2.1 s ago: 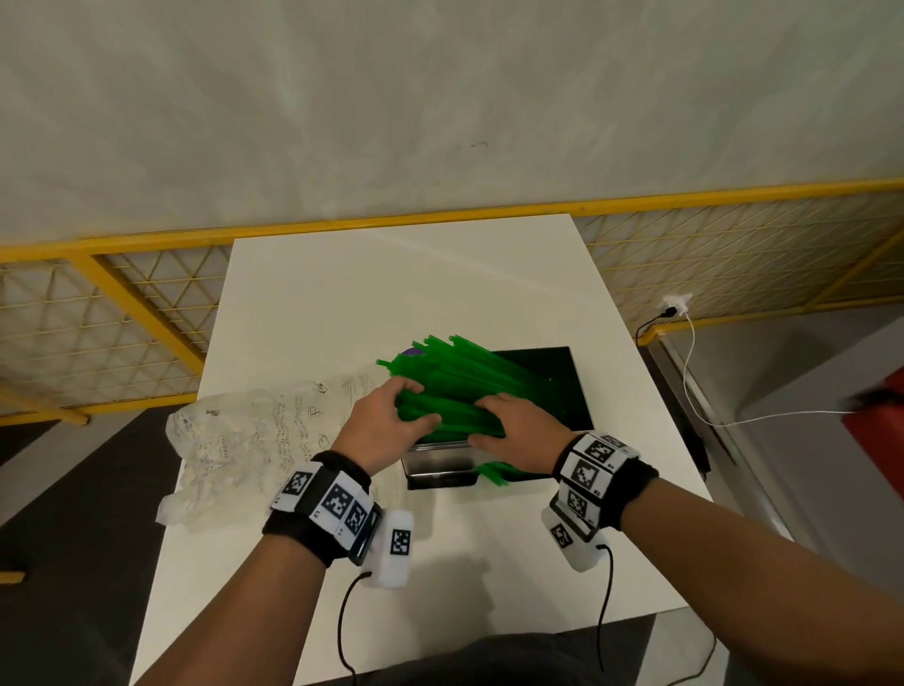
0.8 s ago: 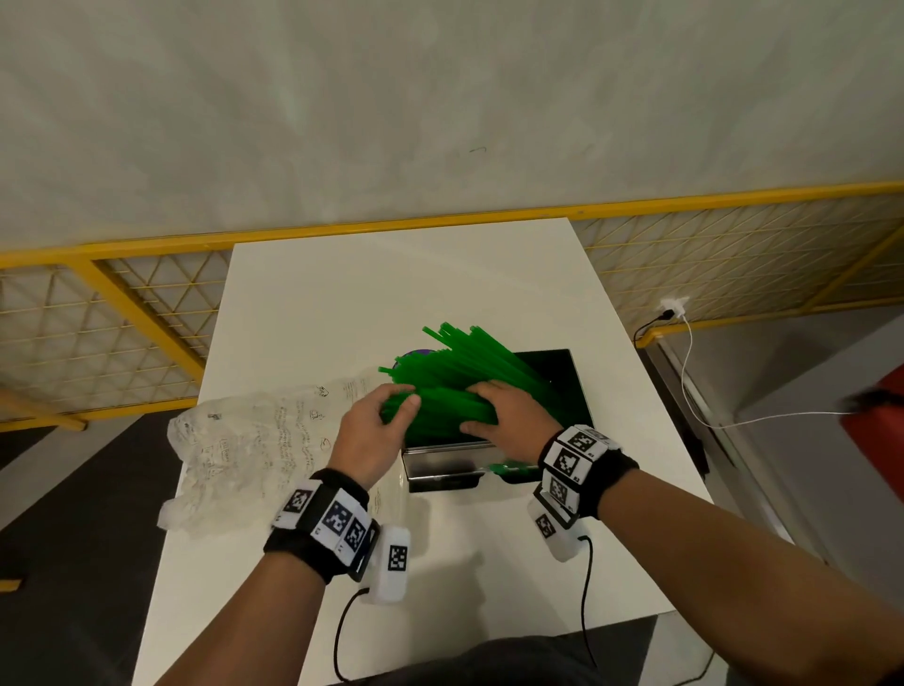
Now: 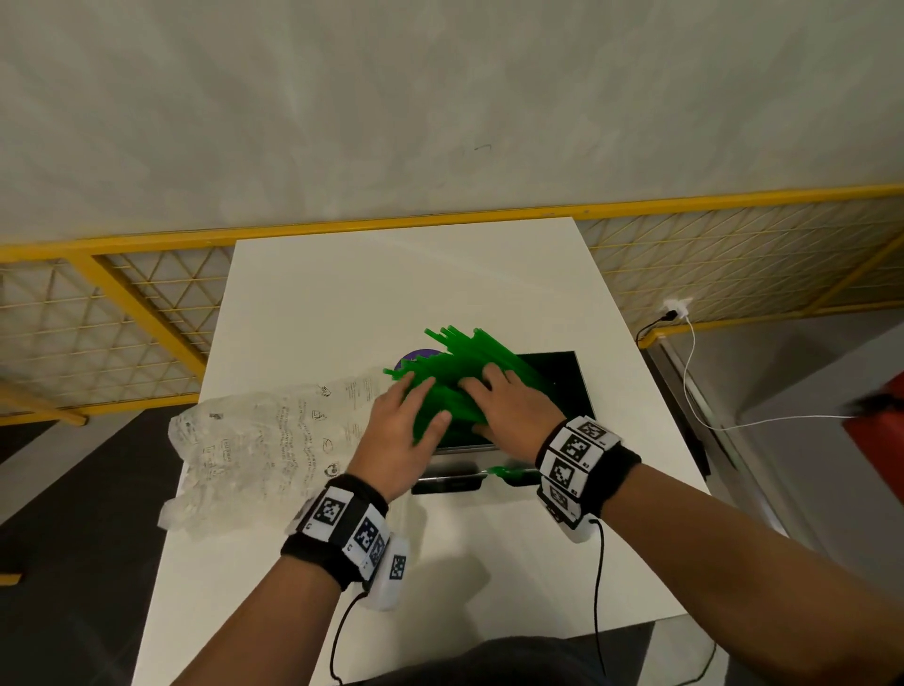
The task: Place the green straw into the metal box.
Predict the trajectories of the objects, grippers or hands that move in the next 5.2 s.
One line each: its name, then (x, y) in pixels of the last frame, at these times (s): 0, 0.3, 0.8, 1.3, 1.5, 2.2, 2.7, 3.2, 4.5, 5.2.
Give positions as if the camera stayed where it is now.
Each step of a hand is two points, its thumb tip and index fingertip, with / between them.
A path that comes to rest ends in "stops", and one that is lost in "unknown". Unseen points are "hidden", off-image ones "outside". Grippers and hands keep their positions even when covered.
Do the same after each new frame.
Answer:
left hand: (444, 411)/(431, 371) (437, 422)/(424, 366) (387, 407)/(393, 401) (404, 402)/(402, 413) (410, 400)/(419, 403) (440, 402)/(445, 374) (448, 417)/(450, 386) (445, 431)/(437, 371) (430, 433)/(433, 422) (423, 431)/(434, 418)
right hand: (472, 426)/(462, 378) (461, 431)/(465, 376) (469, 450)/(472, 421) (439, 455)/(449, 419) (438, 453)/(443, 419) (435, 443)/(438, 430) (445, 423)/(444, 397) (488, 424)/(477, 404) (505, 427)/(496, 420) (481, 440)/(477, 429)

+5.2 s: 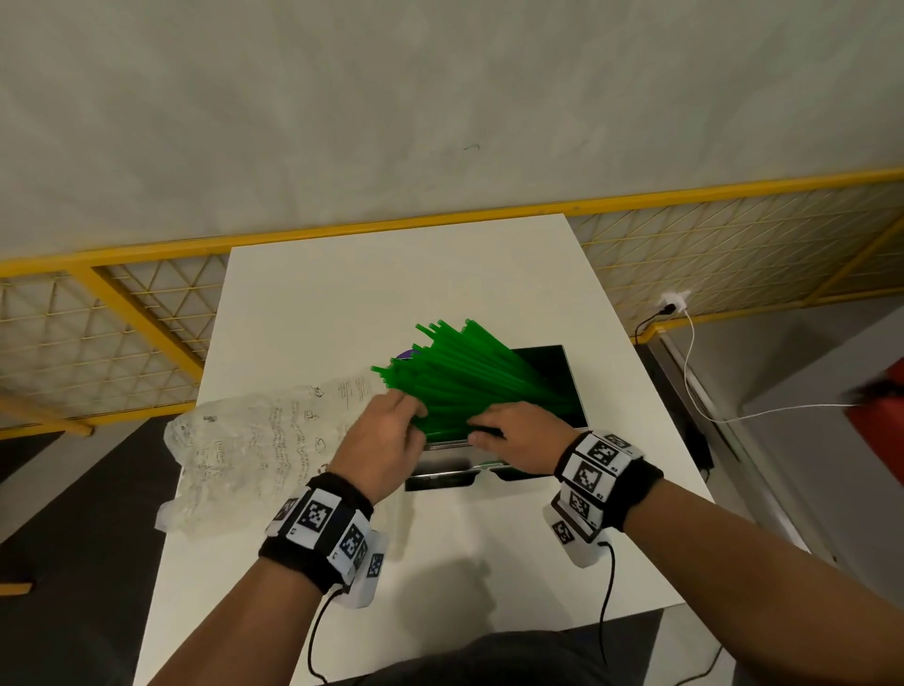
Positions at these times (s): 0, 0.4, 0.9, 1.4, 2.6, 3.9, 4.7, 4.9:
bundle of green straws: (460, 379) (465, 375) (462, 380) (464, 375) (458, 376) (439, 395) (436, 397) (435, 390)
left hand: (411, 427)/(422, 414) (432, 429)/(431, 403) (428, 422)/(436, 385) (439, 431)/(443, 363) (423, 423)/(418, 375) (395, 394)/(391, 366) (401, 386)/(384, 359) (492, 479)/(447, 376)
right hand: (469, 435)/(466, 424) (498, 414)/(494, 373) (502, 428)/(495, 395) (480, 435)/(492, 431) (464, 433)/(454, 369) (447, 410)/(453, 357) (445, 395)/(449, 364) (444, 391)/(448, 366)

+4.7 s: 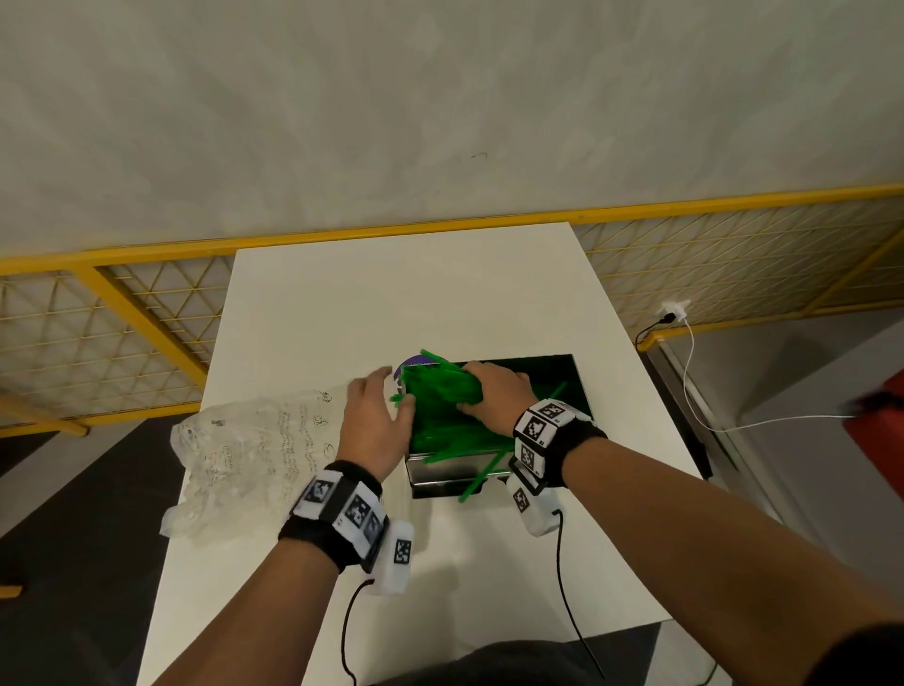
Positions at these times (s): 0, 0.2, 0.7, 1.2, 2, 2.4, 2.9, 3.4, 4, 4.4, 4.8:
bundle of green straws: (446, 405) (446, 398) (452, 400) (456, 395) (466, 404) (474, 408) (479, 406) (478, 407) (468, 409) (459, 402) (455, 404)
handful of green straws: hidden hidden hidden hidden (491, 337) (497, 330) (513, 310) (502, 297) (472, 344) (476, 393) hidden
left hand: (413, 394)/(396, 366) (505, 489)/(460, 384) (458, 439)/(434, 376) (481, 430)/(433, 369) (428, 417)/(391, 357) (496, 469)/(451, 373) (455, 460)/(460, 451) (459, 429)/(474, 417) (441, 408)/(438, 383) (365, 391)/(374, 368) (392, 386)/(386, 359)
right hand: (455, 402)/(459, 372) (454, 399)/(458, 373) (462, 415)/(462, 377) (469, 402)/(468, 375) (476, 351)/(479, 336) (480, 344)/(484, 334) (491, 316)/(497, 306) (479, 298)/(483, 286) (462, 362)/(455, 333) (444, 418)/(430, 377) (447, 419)/(438, 377)

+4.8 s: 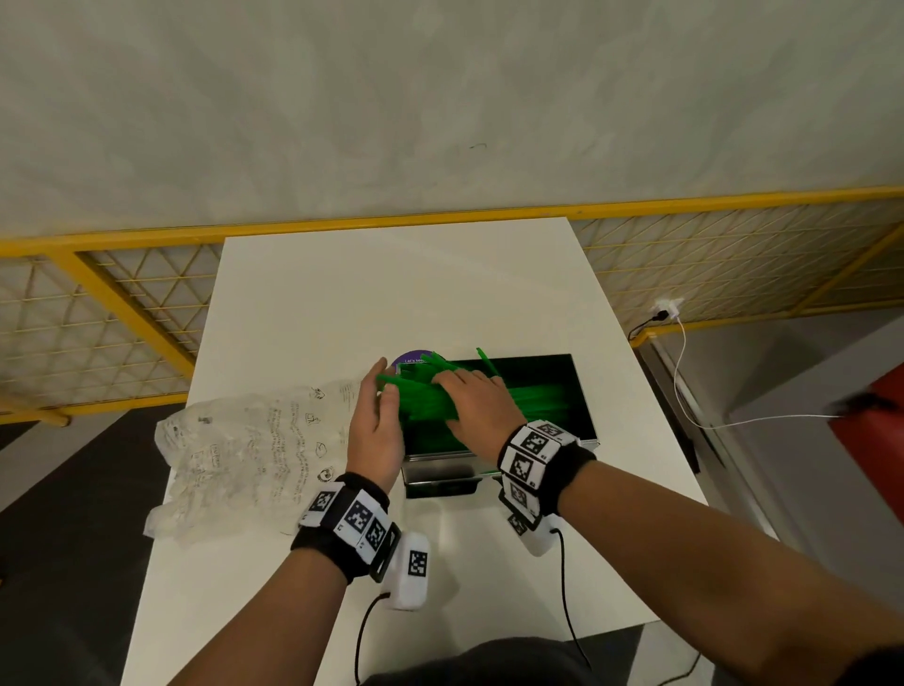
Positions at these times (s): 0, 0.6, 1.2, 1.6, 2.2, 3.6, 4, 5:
bundle of green straws: (452, 405) (445, 405) (443, 403) (430, 404) (442, 397) (458, 405) (453, 404) (450, 400)
left hand: (388, 385)/(382, 357) (418, 397)/(390, 362) (452, 419)/(386, 363) (455, 417)/(384, 365) (449, 411)/(388, 363) (411, 389)/(413, 362) (406, 391)/(402, 367) (409, 387)/(381, 351)
right hand: (444, 419)/(435, 376) (455, 428)/(445, 382) (437, 377)/(443, 344) (424, 404)/(427, 369) (427, 365)/(433, 355) (491, 404)/(491, 360) (496, 439)/(469, 383) (470, 436)/(455, 374)

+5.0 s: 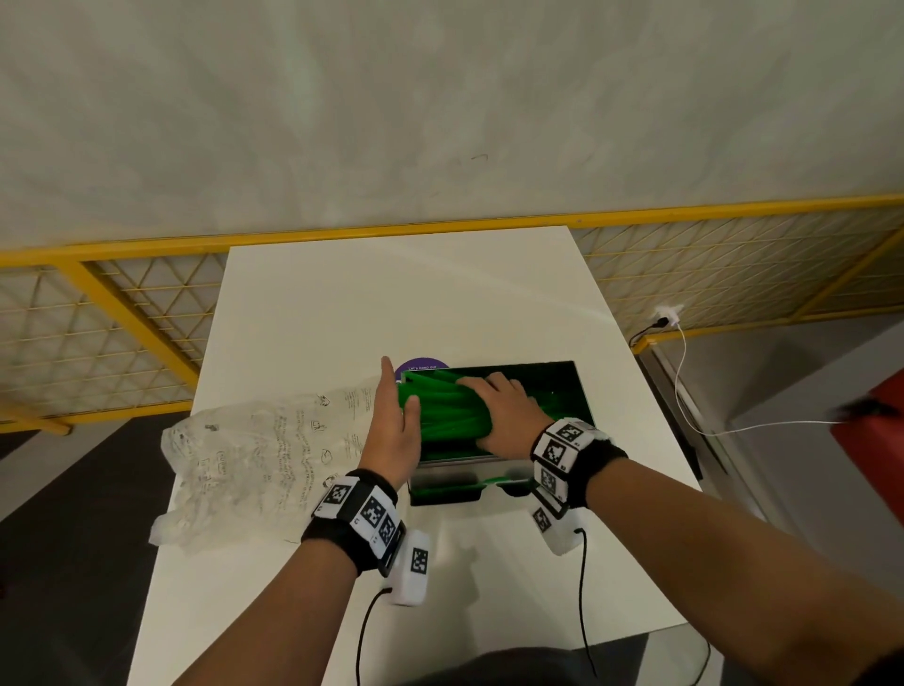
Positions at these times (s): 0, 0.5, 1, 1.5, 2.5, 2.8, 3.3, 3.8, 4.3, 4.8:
left hand: (414, 394)/(386, 359) (406, 397)/(409, 380) (397, 396)/(398, 388) (413, 411)/(411, 408) (405, 401)/(397, 368) (456, 437)/(438, 403) (443, 439)/(447, 390) (437, 447)/(444, 430) (436, 438)/(425, 402) (438, 441)/(430, 408)
right hand: (474, 443)/(459, 381) (479, 443)/(481, 393) (482, 429)/(486, 377) (476, 438)/(463, 381) (481, 433)/(484, 388) (476, 432)/(485, 390) (477, 444)/(479, 411) (463, 406)/(466, 415) (447, 412)/(446, 412) (437, 410)/(437, 404)

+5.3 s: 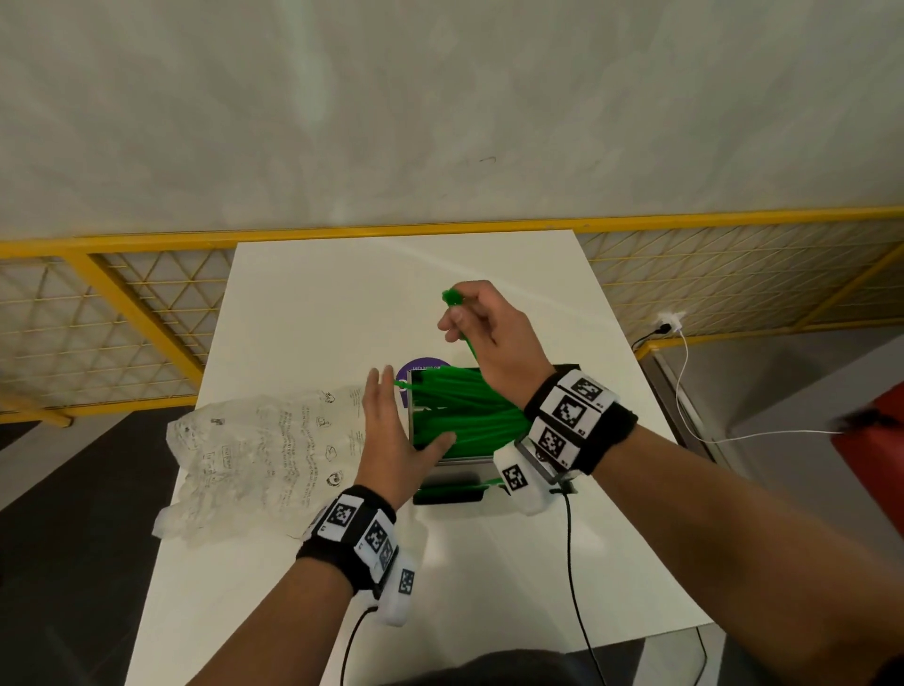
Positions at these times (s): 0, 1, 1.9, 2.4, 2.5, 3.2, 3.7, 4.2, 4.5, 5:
left hand: (446, 428)/(387, 369) (432, 419)/(423, 383) (430, 432)/(434, 383) (442, 424)/(443, 388) (437, 426)/(437, 389) (410, 413)/(415, 407) (312, 313)/(318, 300) (446, 430)/(451, 368) (449, 435)/(463, 384) (453, 449)/(463, 379)
right hand: (458, 309)/(447, 299) (486, 445)/(483, 382) (491, 441)/(494, 385) (476, 429)/(479, 395) (479, 429)/(484, 397) (493, 427)/(483, 392) (492, 433)/(499, 379) (507, 448)/(499, 382) (506, 447)/(505, 401) (504, 438)/(501, 388)

